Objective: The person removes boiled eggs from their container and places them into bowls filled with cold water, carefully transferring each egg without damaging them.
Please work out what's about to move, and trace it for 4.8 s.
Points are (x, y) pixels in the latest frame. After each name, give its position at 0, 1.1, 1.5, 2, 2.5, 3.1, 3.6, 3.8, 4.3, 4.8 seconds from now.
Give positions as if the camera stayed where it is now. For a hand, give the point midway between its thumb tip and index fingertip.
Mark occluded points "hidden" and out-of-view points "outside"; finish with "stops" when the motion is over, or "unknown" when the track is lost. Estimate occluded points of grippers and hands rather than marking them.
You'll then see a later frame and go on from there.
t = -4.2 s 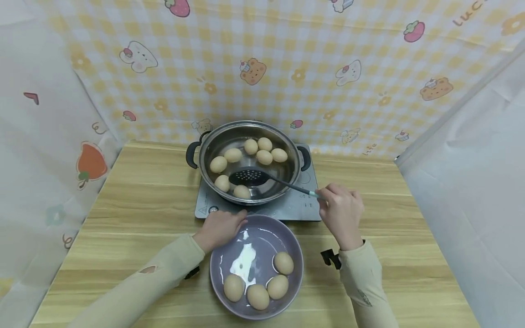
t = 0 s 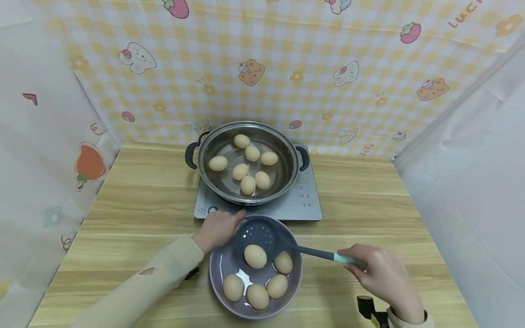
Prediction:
dark slotted spoon with mint handle: (297, 249) (294, 252) (294, 215) (283, 179) (278, 188) (274, 191) (274, 193) (275, 195) (285, 199) (296, 213)
light brown boiled egg: (255, 256) (256, 273) (254, 261) stops
light brown boiled egg: (262, 179) (262, 179) (262, 179) (262, 179) (262, 179) (246, 194) (243, 189) (242, 187) (269, 181) (264, 214)
right hand: (339, 263) (335, 257) (345, 237) (323, 200) (319, 200) (312, 206) (309, 208) (309, 208) (326, 216) (343, 231)

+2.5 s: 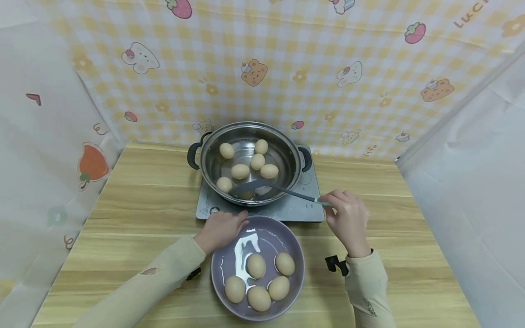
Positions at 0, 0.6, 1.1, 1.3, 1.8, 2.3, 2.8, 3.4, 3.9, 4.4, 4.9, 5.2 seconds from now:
dark slotted spoon with mint handle: (281, 189) (277, 192) (277, 194) (277, 196) (287, 200) (299, 214) (301, 224) (305, 228) (302, 241) (300, 244) (298, 243) (297, 239)
light brown boiled egg: (256, 266) (256, 266) (256, 266) (256, 266) (256, 266) (256, 266) (256, 266) (256, 266) (256, 266) (258, 250) (259, 239) (260, 234)
light brown boiled egg: (247, 193) (249, 195) (246, 191) (246, 188) (272, 182) (267, 216) (273, 227) (283, 205) (262, 252) (271, 260) (274, 264) (250, 263)
right hand: (321, 202) (314, 207) (311, 209) (312, 210) (328, 218) (346, 232) (349, 240) (353, 247) (352, 254) (347, 255) (347, 249) (347, 244)

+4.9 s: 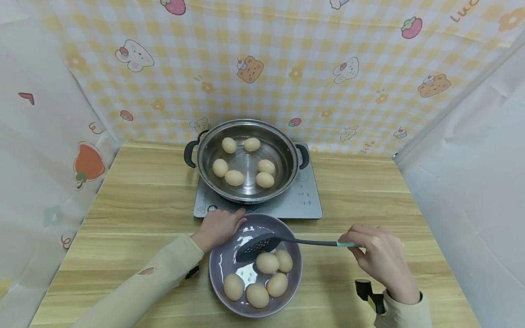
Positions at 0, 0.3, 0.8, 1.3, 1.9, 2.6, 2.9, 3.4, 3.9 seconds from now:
dark slotted spoon with mint handle: (295, 241) (294, 236) (296, 180) (290, 175) (282, 187) (275, 190) (274, 195) (279, 197) (289, 212)
light brown boiled egg: (267, 262) (242, 261) stops
light brown boiled egg: (265, 179) (265, 179) (265, 179) (265, 179) (254, 193) (244, 190) (243, 187) (248, 187) (254, 205)
right hand: (344, 246) (344, 241) (342, 204) (332, 189) (323, 197) (312, 201) (312, 205) (320, 209) (334, 226)

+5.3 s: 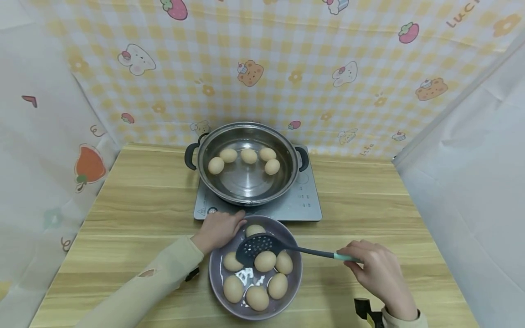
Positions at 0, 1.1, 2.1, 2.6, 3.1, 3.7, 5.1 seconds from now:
dark slotted spoon with mint handle: (295, 249) (299, 182) (297, 181) (282, 189) (272, 192) (271, 196) (293, 197)
light brown boiled egg: (265, 261) (261, 274) stops
light brown boiled egg: (272, 167) (272, 167) (272, 182) (253, 194) (236, 192) (230, 182) hidden
right hand: (340, 262) (345, 204) (335, 185) (325, 199) (309, 202) (305, 204) (337, 211)

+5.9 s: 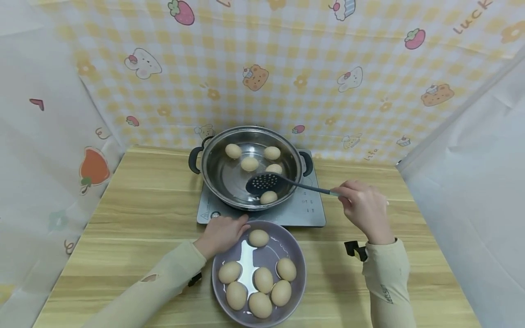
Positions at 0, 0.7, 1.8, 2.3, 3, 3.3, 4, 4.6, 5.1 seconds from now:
dark slotted spoon with mint handle: (295, 185) (289, 195) (307, 224) (300, 248) (298, 252) (297, 242) (285, 171) (282, 191) (278, 197)
light brown boiled egg: (268, 198) (251, 193) (267, 225) (259, 255) stops
light brown boiled egg: (272, 153) (272, 153) (272, 153) (272, 153) (272, 153) (272, 153) (272, 153) (255, 199) (244, 196)
right hand: (336, 194) (322, 203) (359, 241) (343, 263) (335, 258) (342, 251) (323, 191) (316, 204) (312, 209)

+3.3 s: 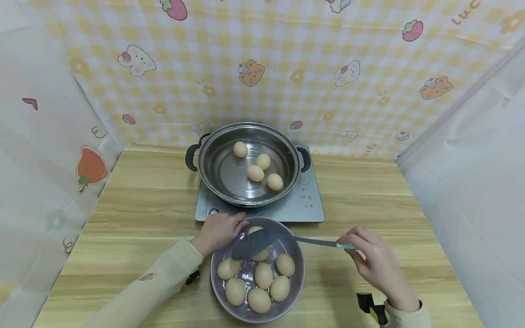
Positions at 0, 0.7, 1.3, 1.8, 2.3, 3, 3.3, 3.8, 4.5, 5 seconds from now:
dark slotted spoon with mint handle: (294, 239) (282, 168) (279, 188) (275, 194) (278, 196) (299, 205) (307, 220) (308, 238) (310, 241) (304, 192)
light brown boiled egg: (255, 172) (255, 172) (251, 197) (241, 194) (242, 189) (262, 197) (266, 216) (271, 244) (278, 250) (274, 243)
right hand: (339, 247) (320, 187) (314, 201) (309, 206) (313, 206) (346, 222) (351, 236) (352, 260) (358, 251) (350, 214)

